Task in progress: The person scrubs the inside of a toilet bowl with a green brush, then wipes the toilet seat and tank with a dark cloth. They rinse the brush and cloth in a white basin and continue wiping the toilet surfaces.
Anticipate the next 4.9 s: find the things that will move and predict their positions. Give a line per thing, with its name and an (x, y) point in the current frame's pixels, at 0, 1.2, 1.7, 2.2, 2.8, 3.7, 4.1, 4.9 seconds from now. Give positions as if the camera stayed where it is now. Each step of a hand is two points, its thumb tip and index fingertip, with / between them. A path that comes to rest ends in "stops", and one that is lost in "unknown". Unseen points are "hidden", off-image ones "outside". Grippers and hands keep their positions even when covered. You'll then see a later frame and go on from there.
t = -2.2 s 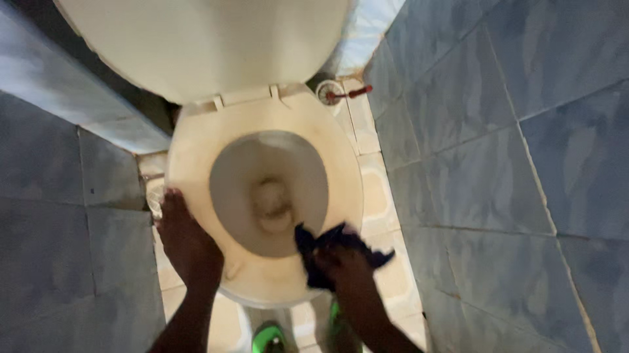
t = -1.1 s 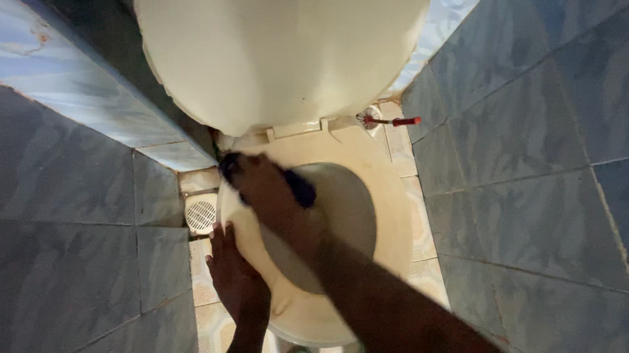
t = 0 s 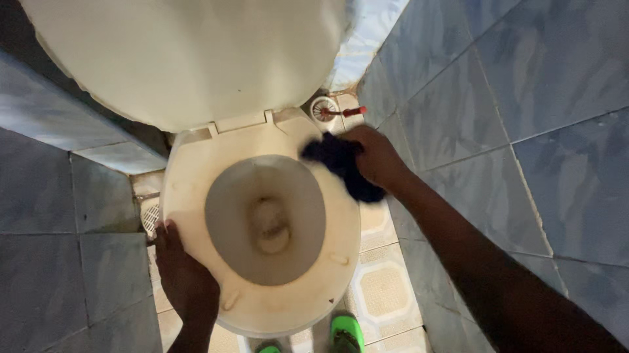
dark navy cloth: (342, 165) (339, 290) (269, 281) (136, 141) (177, 171) (348, 220) (355, 183) (194, 159)
left hand: (186, 248)/(168, 221) (185, 254)/(166, 230) (171, 241)/(173, 229) (175, 242)/(164, 223) (173, 235)/(157, 215) (186, 241)/(173, 213) (188, 244)/(173, 216) (183, 241)/(167, 210)
right hand: (355, 156)/(338, 142) (350, 308)/(355, 273) (238, 288)/(218, 271) (147, 124)/(152, 100) (195, 197)/(186, 184) (375, 212)/(366, 200) (357, 197)/(374, 163) (185, 199)/(173, 171)

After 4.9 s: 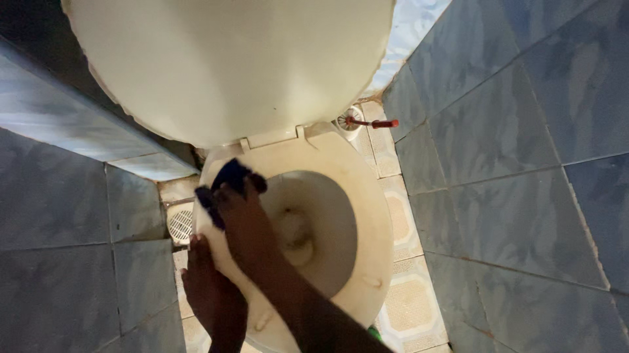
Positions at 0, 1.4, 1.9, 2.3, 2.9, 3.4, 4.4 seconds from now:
dark navy cloth: (228, 186) (387, 194) (367, 302) (294, 325) (258, 282) (223, 196) outside
left hand: (217, 268)/(202, 237) (282, 306)/(227, 236) (275, 313)/(224, 245) (257, 264)/(224, 238) (246, 261)/(222, 238) (254, 271)/(221, 240) (267, 281)/(232, 252)
right hand: (220, 227)/(209, 199) (391, 220)/(377, 199) (353, 329)/(348, 314) outside/(275, 329) (245, 302)/(243, 294) (232, 222)/(217, 209) outside

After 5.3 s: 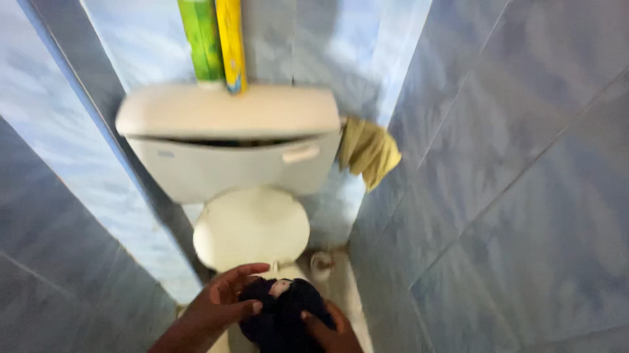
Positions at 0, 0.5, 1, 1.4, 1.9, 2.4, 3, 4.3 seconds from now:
dark navy cloth: (282, 314) (244, 238) (276, 133) (304, 154) (322, 134) (299, 110) (284, 104) (258, 98)
yellow cleaner bottle with red cap: (231, 44) (231, 44) (231, 44) (231, 44) (231, 44) (224, 38) (212, 47) (147, 45)
green scouring powder canister: (201, 39) (201, 39) (201, 39) (201, 39) (201, 39) (191, 37) (179, 33) (109, 30)
left hand: (252, 307)/(263, 270) (180, 172)/(181, 134) (161, 12)/outside (231, 83)/(226, 71) (239, 49)/(200, 19) (255, 45)/(204, 12) (221, 37)/(192, 16) (172, 63)/(96, 20)
right hand: (299, 314)/(299, 304) (322, 227)/(304, 226) (300, 189)/(293, 167) (354, 145)/(333, 136) (317, 115)/(319, 116) (300, 103)/(304, 85) (284, 109)/(272, 94) (271, 99)/(252, 86)

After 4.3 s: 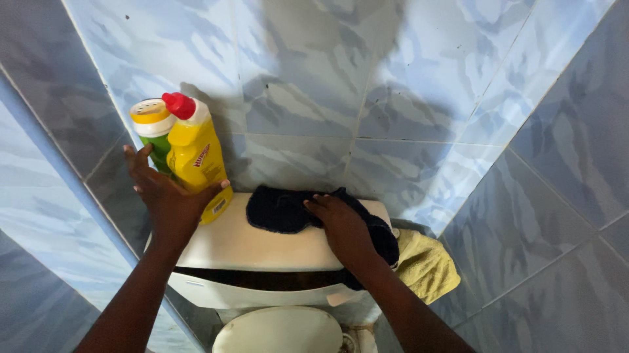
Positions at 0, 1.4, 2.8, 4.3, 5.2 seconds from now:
dark navy cloth: (314, 218) (318, 215) (342, 226) (354, 216) (323, 237)
left hand: (224, 184)/(147, 147) (275, 217)/(273, 200) (274, 219)/(276, 199) (269, 220)/(273, 199) (217, 212)/(225, 189)
right hand: (329, 220)/(309, 203) (304, 196)/(305, 186) (340, 225)/(324, 205) (362, 223)/(350, 209) (292, 218)/(280, 188)

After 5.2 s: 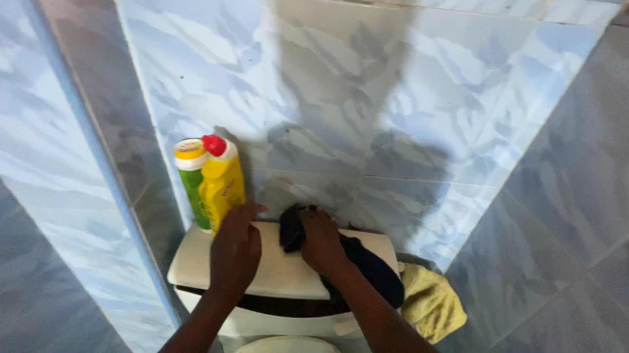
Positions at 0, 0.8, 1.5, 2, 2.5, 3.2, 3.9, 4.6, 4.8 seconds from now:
dark navy cloth: (339, 257) (348, 255) (338, 249) (330, 236) (315, 175) outside outside outside outside
yellow cleaner bottle with red cap: (222, 186) (243, 189) (223, 192) (205, 188) stops
left hand: (250, 227)/(258, 208) (238, 217)/(228, 183) (241, 212)/(197, 179) (258, 207)/(201, 163) (313, 196)/(293, 162) outside outside outside outside
right hand: (311, 239)/(301, 211) (232, 206)/(245, 179) (317, 236)/(317, 213) (340, 201)/(351, 201) (336, 144)/(325, 136) outside outside outside outside

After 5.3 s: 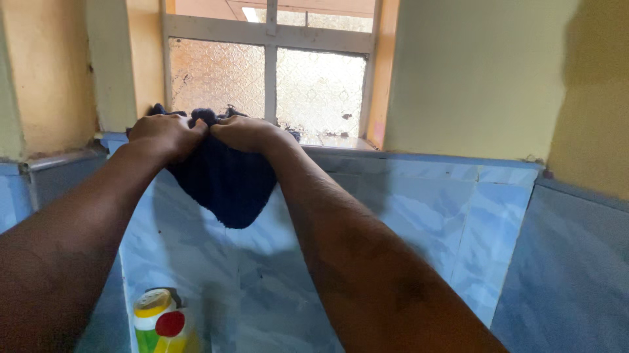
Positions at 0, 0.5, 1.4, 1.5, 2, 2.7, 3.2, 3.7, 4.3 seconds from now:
dark navy cloth: (224, 169) (266, 185) outside outside outside stops
yellow cleaner bottle with red cap: outside outside outside outside outside (158, 60) (166, 34) (156, 27) (142, 55)
left hand: (205, 120)/(187, 122) (241, 144)/(233, 156) outside outside outside (186, 132)/(161, 67) (168, 60)/(167, 39) (169, 88)/(154, 81) (106, 183)/(84, 152)
right hand: (213, 131)/(217, 137) (268, 159)/(262, 154) outside outside outside (183, 147)/(223, 69) (173, 78)/(206, 30) (172, 102)/(182, 72) (200, 199)/(197, 174)

